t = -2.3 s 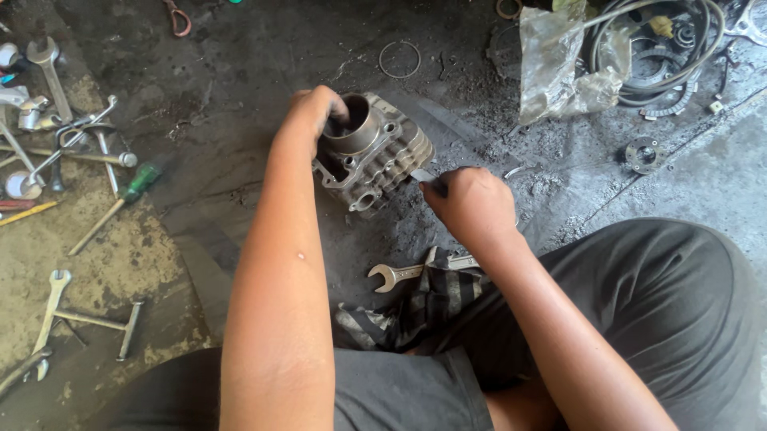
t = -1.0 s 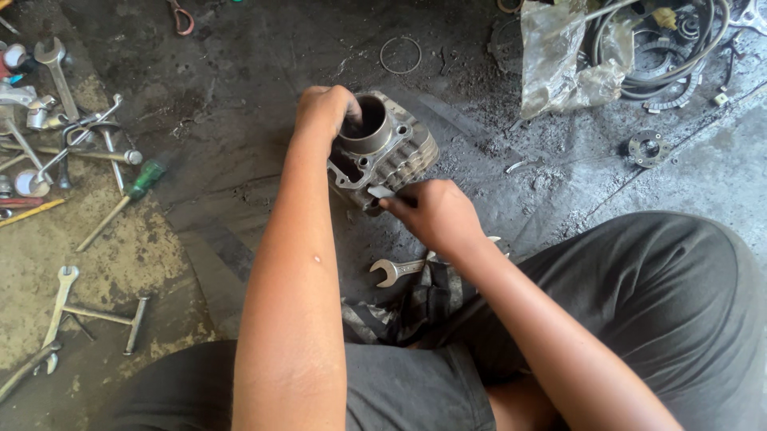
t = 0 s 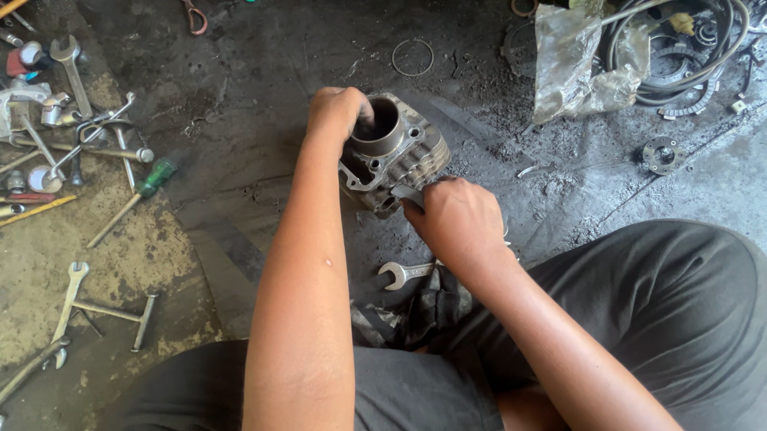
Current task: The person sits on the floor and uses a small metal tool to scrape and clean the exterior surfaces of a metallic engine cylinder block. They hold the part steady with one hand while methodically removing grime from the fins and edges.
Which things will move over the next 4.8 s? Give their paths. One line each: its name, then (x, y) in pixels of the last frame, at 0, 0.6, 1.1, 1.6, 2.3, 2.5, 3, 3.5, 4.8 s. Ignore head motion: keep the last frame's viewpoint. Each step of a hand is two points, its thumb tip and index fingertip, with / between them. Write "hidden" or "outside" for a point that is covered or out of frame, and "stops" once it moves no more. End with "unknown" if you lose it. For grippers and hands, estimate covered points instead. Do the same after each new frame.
small metal scraper blade: (407, 193) (420, 196) (420, 196) (419, 195) (418, 192) (417, 191) (421, 194) (409, 204) (400, 210)
left hand: (365, 114)/(365, 116) (369, 115)/(371, 116) (377, 125)/(376, 119) (378, 126)/(379, 118) (376, 125)/(379, 118) (376, 124)/(378, 112) stops
right hand: (404, 207)/(439, 217) (419, 211)/(451, 216) (418, 210)/(448, 212) (420, 209)/(447, 213) (417, 207)/(441, 209) (416, 205)/(440, 207) (418, 206)/(444, 209) (404, 218)/(431, 220) (413, 212)/(420, 206)

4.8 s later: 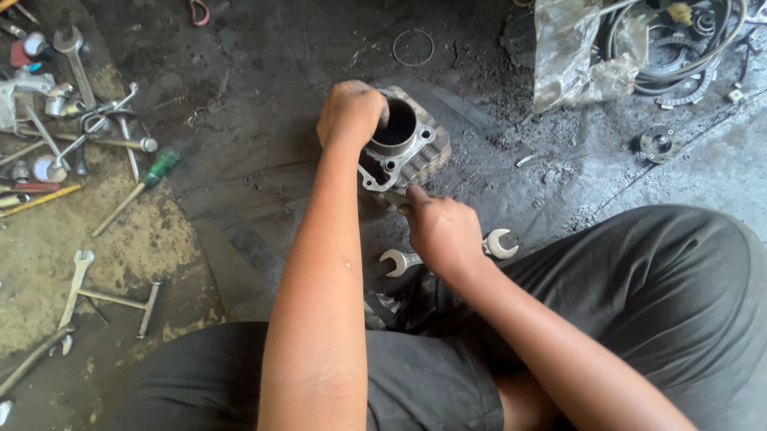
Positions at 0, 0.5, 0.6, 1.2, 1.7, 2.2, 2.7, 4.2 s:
metal engine cylinder block: (400, 142) (398, 144) (396, 145) (397, 142) (398, 147) (386, 149) (402, 135) (408, 134)
left hand: (381, 115)/(379, 109) (376, 117)/(375, 112) (379, 115)/(378, 111) (377, 115)/(376, 107) (377, 116)/(373, 104) (371, 179)/(332, 128) (385, 203)/(350, 105) (367, 188)/(362, 98)
right hand: (411, 203)/(419, 198) (406, 201)/(414, 193) (405, 203)/(413, 198) (405, 206)/(412, 201) (395, 228)/(405, 222) (398, 220)/(384, 205) (410, 198)/(411, 185) (421, 203)/(414, 191)

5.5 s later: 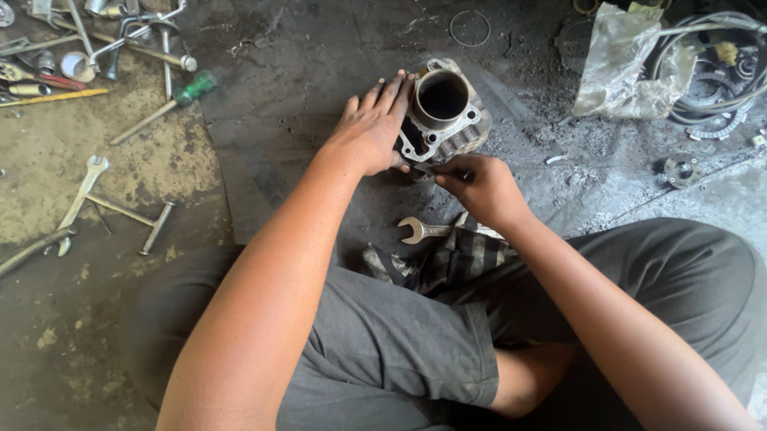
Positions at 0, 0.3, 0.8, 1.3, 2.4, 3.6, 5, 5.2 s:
right hand: (441, 181)/(441, 171) (439, 189)/(441, 178) (437, 188)/(437, 180) (440, 198)/(438, 186) (442, 198)/(442, 187) (452, 178)/(453, 169) (446, 190)/(447, 179) (447, 186)/(444, 171)

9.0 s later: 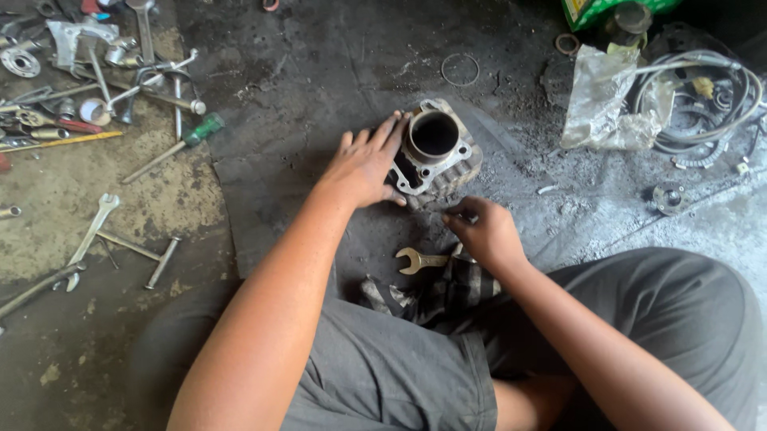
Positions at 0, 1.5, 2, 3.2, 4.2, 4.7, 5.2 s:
small metal scraper blade: (439, 210) (419, 214) (423, 206) (430, 199) (442, 190) (450, 178) (446, 186)
left hand: (398, 207)/(399, 114) (400, 205)/(402, 113) (398, 204)/(404, 114) (371, 177)/(401, 122) (397, 207)/(404, 121) stops
right hand: (443, 216)/(451, 211) (425, 223)/(435, 217) (429, 214)/(441, 209) (437, 211)/(449, 202) (450, 198)/(456, 194) (455, 188)/(457, 184) (456, 190)/(453, 186)

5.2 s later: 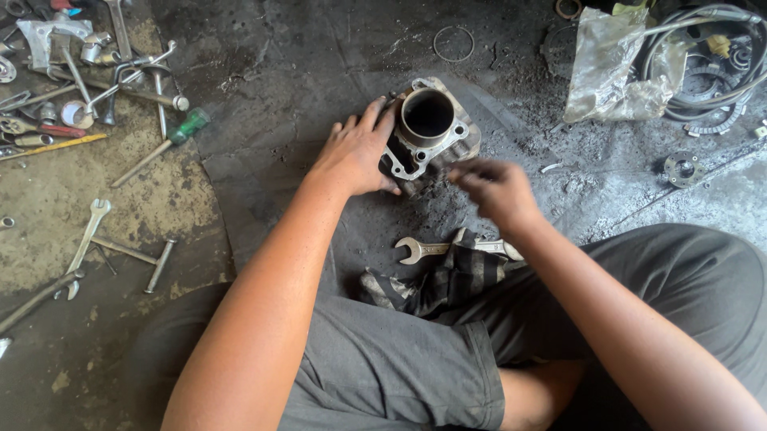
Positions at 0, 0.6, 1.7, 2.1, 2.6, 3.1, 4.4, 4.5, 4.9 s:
small metal scraper blade: (441, 170) (458, 154) (445, 162) (438, 174) (462, 149) (436, 169) (460, 150) (455, 160) (433, 170)
right hand: (452, 174)/(449, 169) (462, 168)/(462, 161) (456, 172)/(453, 163) (451, 179)/(448, 169) (468, 167)/(464, 152) (453, 177)/(455, 172) (457, 164)/(458, 163) (453, 168)/(458, 165) (441, 183)/(444, 178)

